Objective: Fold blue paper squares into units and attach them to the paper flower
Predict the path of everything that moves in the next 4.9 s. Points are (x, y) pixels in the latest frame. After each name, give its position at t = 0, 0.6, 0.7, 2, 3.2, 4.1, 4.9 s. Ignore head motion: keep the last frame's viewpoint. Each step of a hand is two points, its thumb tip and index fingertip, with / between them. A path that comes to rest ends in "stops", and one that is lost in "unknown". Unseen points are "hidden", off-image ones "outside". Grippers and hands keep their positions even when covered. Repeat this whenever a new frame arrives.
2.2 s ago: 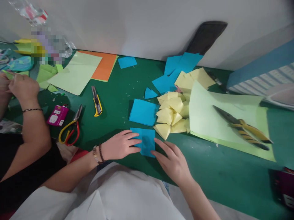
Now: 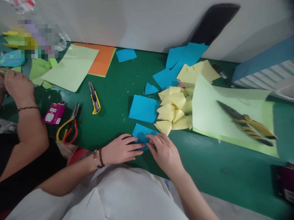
creased blue paper square: (144, 136) (145, 136) (145, 136) (146, 136) (145, 139) (140, 142) (141, 140)
left hand: (135, 158)/(142, 152) (136, 158)/(142, 152) (136, 158)/(141, 153) (136, 157)/(144, 144) (135, 159)/(134, 153) (129, 148)/(133, 147) (136, 152)/(138, 151)
right hand: (149, 141)/(145, 137) (148, 162)/(145, 158) (148, 162)/(145, 158) (144, 151)/(142, 154) (165, 144)/(157, 139) (171, 184)/(153, 180) (160, 167)/(145, 149)

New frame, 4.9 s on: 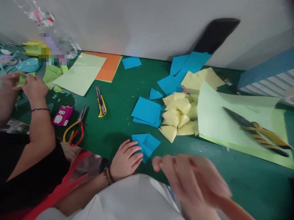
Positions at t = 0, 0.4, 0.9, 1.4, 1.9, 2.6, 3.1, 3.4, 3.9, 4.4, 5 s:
creased blue paper square: (146, 145) (144, 147) (144, 145) (145, 143) (144, 141) stops
left hand: (141, 157)/(143, 156) (134, 152)/(137, 154) (136, 147)/(140, 141) (137, 147)/(140, 143) (137, 150)/(140, 143) (136, 151)/(140, 149) (135, 152)/(141, 148) (137, 152)/(142, 148) (137, 151)/(142, 148) (135, 152)/(143, 147) (134, 148)/(142, 144)
right hand: (168, 172)/(152, 153) (156, 157)/(147, 155) (153, 155)/(146, 151) (152, 156)/(144, 153) (148, 148)/(144, 144) (146, 143)/(145, 141) (146, 143)/(145, 141) (148, 147)/(147, 142) (149, 160)/(146, 158) (148, 149)/(148, 150) (136, 154)/(137, 160)

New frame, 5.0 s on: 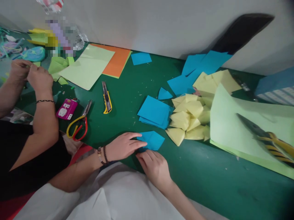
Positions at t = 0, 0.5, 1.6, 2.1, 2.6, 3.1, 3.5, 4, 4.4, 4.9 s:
creased blue paper square: (150, 141) (151, 142) (150, 147) (149, 152) (146, 147) stops
left hand: (138, 148)/(147, 144) (139, 151)/(145, 151) (140, 157)/(139, 154) (138, 149)/(140, 156) (139, 157)/(142, 157) (138, 160)/(141, 159) (138, 161)/(140, 159) (138, 161)/(145, 159) stops
right hand: (141, 154)/(141, 160) (145, 159)/(143, 155) (169, 155)/(166, 145) (163, 156)/(154, 152) (157, 156)/(151, 151) (153, 150)/(152, 151) (152, 148)/(151, 151) (152, 148)/(152, 151) (152, 148)/(151, 150) (154, 170)/(150, 165)

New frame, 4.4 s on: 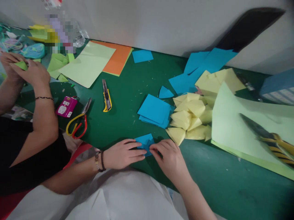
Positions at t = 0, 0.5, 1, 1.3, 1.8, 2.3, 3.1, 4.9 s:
creased blue paper square: (145, 145) (146, 145) (147, 145) (146, 145) (146, 146) (147, 146) (147, 147) (160, 123)
left hand: (138, 159)/(145, 157) (137, 159)/(145, 157) (136, 159)/(144, 158) (136, 159)/(144, 158) (135, 157)/(147, 153) (134, 157)/(146, 153) (135, 159)/(139, 159) (166, 122)/(160, 122)
right hand: (151, 147)/(151, 149) (153, 169)/(149, 164) (152, 169)/(150, 165) (164, 164)/(162, 163) (155, 154)/(154, 157) (155, 159)/(152, 160) (154, 154)/(150, 148) (172, 121)/(177, 119)

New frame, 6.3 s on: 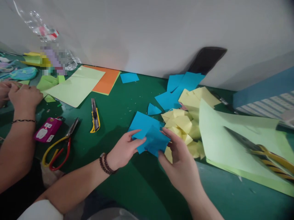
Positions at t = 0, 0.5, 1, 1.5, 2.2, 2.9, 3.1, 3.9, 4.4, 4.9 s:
creased blue paper square: (153, 140) (155, 144) (154, 147) (151, 148) (154, 149) (154, 151) (153, 151) (154, 144) (154, 149) (156, 152)
left hand: (146, 137)/(143, 130) (151, 137)/(149, 138) (147, 136)/(153, 139) (151, 144)/(157, 141) (154, 146)/(152, 139) (153, 145)/(150, 143) (152, 142)/(151, 142) (150, 138)/(154, 139) (151, 145)/(152, 152) (151, 144)/(143, 155)
right hand: (160, 148)/(161, 130) (162, 144)/(164, 132) (159, 147)/(154, 145) (162, 149)/(150, 144) (160, 146)/(161, 145) (166, 148)/(159, 149) (165, 148)/(157, 147) (163, 143)/(160, 141) (159, 144)/(158, 141) (158, 143)/(158, 141)

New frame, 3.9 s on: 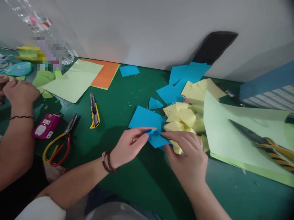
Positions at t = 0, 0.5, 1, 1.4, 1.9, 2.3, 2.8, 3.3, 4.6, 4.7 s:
creased blue paper square: (156, 139) (156, 144) (158, 146) (158, 148) (154, 146) (153, 147) (152, 146) (153, 141) (156, 152) (156, 152)
left hand: (151, 133)/(156, 134) (153, 139)/(154, 147) (153, 139)/(145, 150) (153, 145)/(154, 148) (149, 144)/(155, 130) (149, 140)/(154, 137) (150, 140)/(154, 140) (150, 137)/(153, 128) (153, 144)/(158, 144) (155, 145)/(159, 136)
right hand: (165, 138)/(162, 136) (161, 138)/(160, 135) (160, 138)/(160, 136) (159, 139)/(158, 137) (162, 138)/(163, 138) (159, 138)/(157, 136) (158, 140)/(157, 142) (162, 138)/(164, 140) (165, 139)/(160, 139) (167, 138)/(161, 138)

